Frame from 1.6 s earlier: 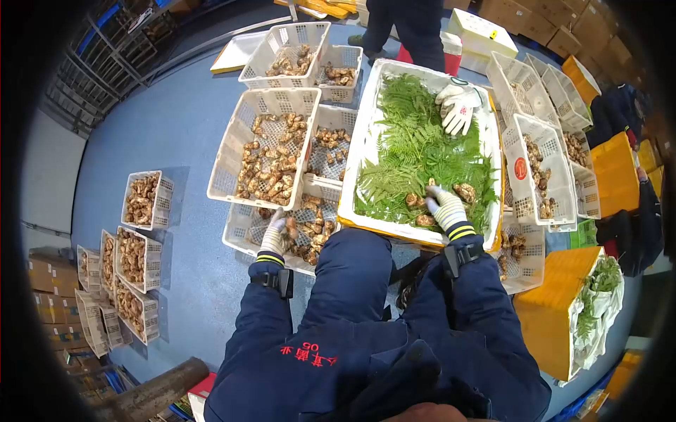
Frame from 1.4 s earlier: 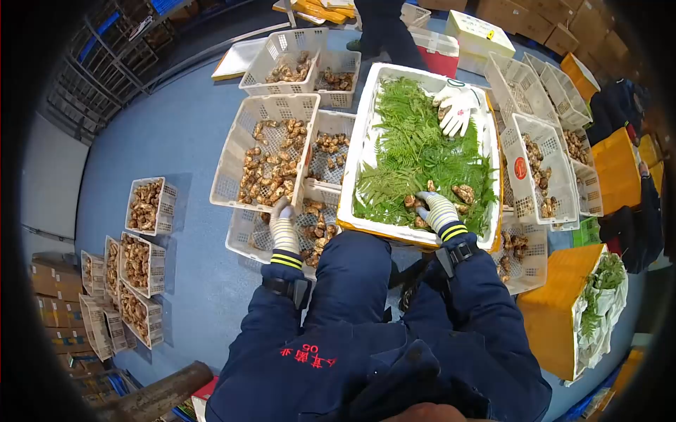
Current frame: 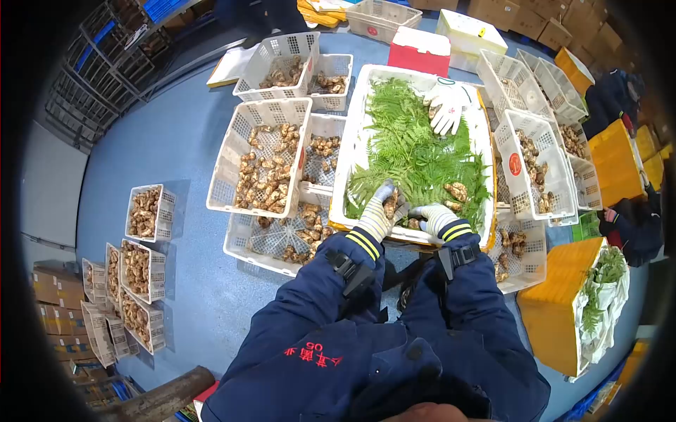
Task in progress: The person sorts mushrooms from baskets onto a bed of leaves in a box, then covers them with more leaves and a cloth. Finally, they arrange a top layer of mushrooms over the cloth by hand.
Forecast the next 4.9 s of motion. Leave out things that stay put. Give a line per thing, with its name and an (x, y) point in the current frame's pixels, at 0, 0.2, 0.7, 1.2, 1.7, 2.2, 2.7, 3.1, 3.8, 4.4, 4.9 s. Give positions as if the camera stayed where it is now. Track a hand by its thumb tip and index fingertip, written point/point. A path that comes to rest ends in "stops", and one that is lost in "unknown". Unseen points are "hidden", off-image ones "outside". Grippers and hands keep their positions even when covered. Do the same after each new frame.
brown mushroom: (414, 223) (411, 221) (429, 193) (424, 188) (413, 191) (406, 194) (406, 195) (416, 194) hidden hidden hidden
brown mushroom: (456, 191) (456, 191) (456, 191) (456, 191) (456, 191) (456, 191) (455, 189) (437, 176) (403, 189) (399, 193) hidden
left hand: (389, 189)/(390, 182) (390, 190)/(392, 189) (394, 188)/(398, 185) (387, 184)/(402, 176) (386, 185)/(400, 175) (385, 184)/(400, 179) (385, 182)/(401, 177) (377, 178)/(403, 176) (389, 183)/(407, 181) (386, 181)/(407, 181) (382, 183)/(408, 179)
right hand: (419, 222)/(413, 213) (416, 222)/(414, 212) (434, 187)/(423, 185) (434, 181)/(427, 177) (454, 181)/(450, 173) (479, 182)/(479, 174) (458, 196)/(466, 183) (447, 181)/(447, 174) (419, 198)/(424, 180) (424, 189)/(417, 180) (418, 191)/(418, 185)

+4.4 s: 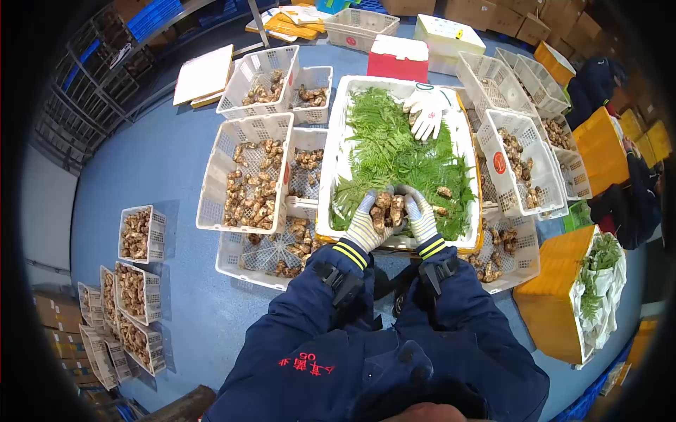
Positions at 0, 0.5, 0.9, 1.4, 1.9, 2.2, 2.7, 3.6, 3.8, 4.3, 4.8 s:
handful of brown mushrooms: (386, 211) (384, 209) (386, 209) (376, 206) (377, 207) (343, 200) (270, 199) hidden hidden hidden hidden
handful of small brown mushrooms: (444, 192) (444, 192) (444, 192) (444, 192) (444, 192) (441, 178) (443, 195) (449, 184) (446, 180) (419, 189) (371, 207)
left hand: (369, 191)/(390, 190) (365, 193)/(390, 187) (369, 194)/(388, 192) (366, 192)/(382, 183) (361, 193)/(384, 187) (330, 187)/(344, 184) (263, 190)/(278, 187) (383, 210)/(388, 207) (383, 208)/(390, 205) (376, 201)/(396, 206) (357, 197)/(376, 194)
right hand: (407, 196)/(399, 188) (402, 198)/(401, 192) (397, 199)/(401, 195) (392, 203)/(398, 184) (398, 206)/(397, 190) (450, 179)/(443, 171) (440, 207)/(441, 201) (445, 186)/(453, 182) (450, 177)/(444, 174) (451, 178)/(418, 174) (396, 201)/(399, 183)

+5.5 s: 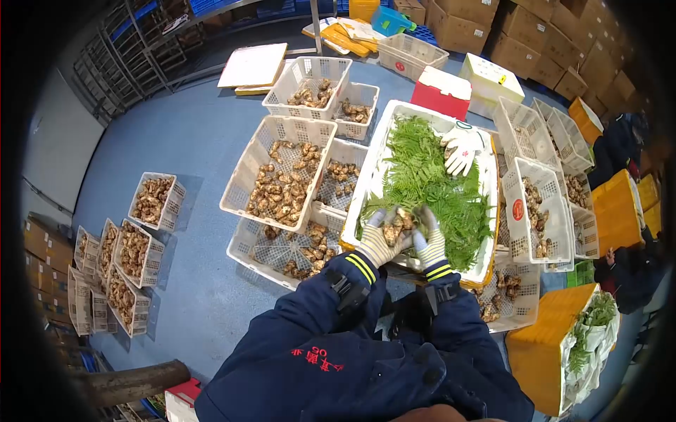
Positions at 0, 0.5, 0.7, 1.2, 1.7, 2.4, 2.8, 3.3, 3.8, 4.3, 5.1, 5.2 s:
pair of white gloves: (463, 149) (463, 149) (463, 149) (463, 140) (457, 137) (339, 188) (353, 187) (411, 208) (570, 218) (537, 168) stops
handful of small brown mushrooms: (398, 225) (338, 183) hidden hidden hidden hidden hidden hidden hidden hidden hidden hidden
left hand: (380, 211)/(400, 208) (325, 174)/(348, 179) (363, 200)/(363, 186) (372, 209)/(376, 198) (369, 208)/(374, 197) (327, 197)/(333, 192) (333, 202)/(341, 189) (391, 234)/(400, 215) (398, 230)/(392, 228) (399, 224)/(393, 225) (363, 210)/(365, 207) (348, 207)/(352, 204)
right hand: (418, 231)/(424, 208) (449, 217)/(449, 209) (446, 215)/(449, 206) (444, 154)/(466, 142) (457, 151)/(469, 137) (348, 213)/(339, 193) (359, 205)/(357, 186) (412, 231)/(418, 210) (571, 224)/(580, 227) (541, 180)/(548, 173) (450, 247)/(446, 233) (433, 258)/(428, 246)

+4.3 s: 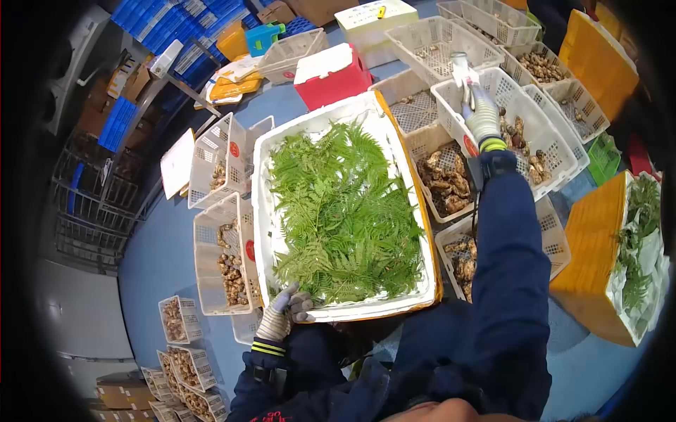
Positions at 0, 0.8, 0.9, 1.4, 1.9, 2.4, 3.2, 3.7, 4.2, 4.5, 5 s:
white cloth with fern leaves: (340, 211) (340, 211) (340, 211) (340, 211) (313, 220) (288, 235) (293, 229) (277, 239) (281, 234) (285, 242) (279, 329)
left hand: (284, 292)/(295, 285) (254, 291)/(257, 285) (247, 291)/(250, 286) (243, 294)/(239, 283) (249, 293)/(239, 281) (248, 292)/(239, 280) (250, 292)/(241, 280) (280, 295)/(272, 275) (252, 298)/(251, 288) (256, 307)/(255, 297) (254, 372)/(254, 365)
right hand: (465, 100)/(469, 83) (355, 288)/(346, 271) (345, 305)/(338, 291) (298, 305)/(292, 300) (294, 258)/(288, 248) (289, 306)/(283, 304) (289, 308)/(283, 307) (264, 302)/(258, 298) (358, 281)/(334, 256) (383, 287)/(366, 269) (390, 372)/(374, 354)

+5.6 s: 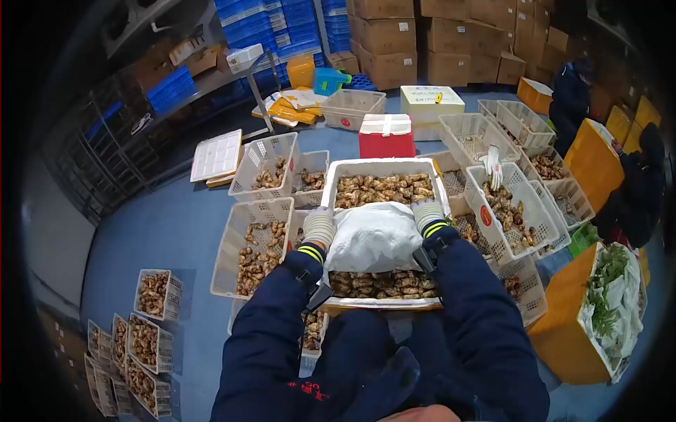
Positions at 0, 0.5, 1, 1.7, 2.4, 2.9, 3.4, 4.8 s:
white cloth with fern leaves: (373, 237) (379, 235) (375, 238) (391, 232) (486, 272) (612, 310) (643, 323) (615, 330)
left hand: (330, 218)/(329, 214) (351, 218)/(349, 209) (340, 219)/(340, 217) (331, 205)/(333, 198) (457, 261)/(460, 247) (562, 320)/(581, 302) (532, 307)/(543, 293) (427, 278)/(418, 253)
right hand: (417, 210)/(416, 206) (423, 216)/(424, 216) (423, 228)/(420, 201) (441, 213)/(450, 202) (464, 275)/(487, 246) (585, 300)/(587, 294) unknown

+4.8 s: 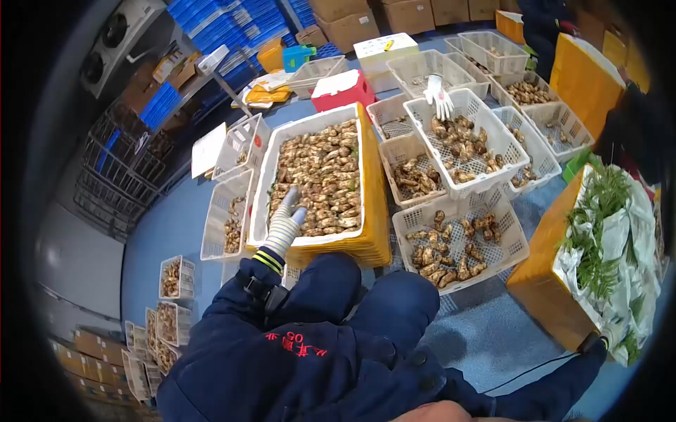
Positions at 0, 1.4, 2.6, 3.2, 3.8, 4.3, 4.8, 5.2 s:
white cloth with fern leaves: (623, 290) (444, 241) stops
pair of long brown mushrooms: hidden hidden hidden (281, 213) (281, 214) (267, 212) stops
long brown mushroom: hidden hidden hidden hidden hidden (343, 220) (313, 201) (305, 196)
left hand: (303, 210)/(294, 188) (256, 202)/(262, 197) (286, 208)/(295, 202) (283, 207)/(287, 207) (274, 209)/(287, 202) (251, 198)/(276, 192) (257, 200)/(276, 193) (258, 198)/(279, 193)
right hand: (623, 315)/(632, 308) (330, 220)/(333, 212) (323, 194)/(326, 184) (358, 216)/(355, 205) (308, 210)/(315, 204) (345, 231)/(345, 226) (306, 196)/(316, 192) (301, 187)/(308, 185)

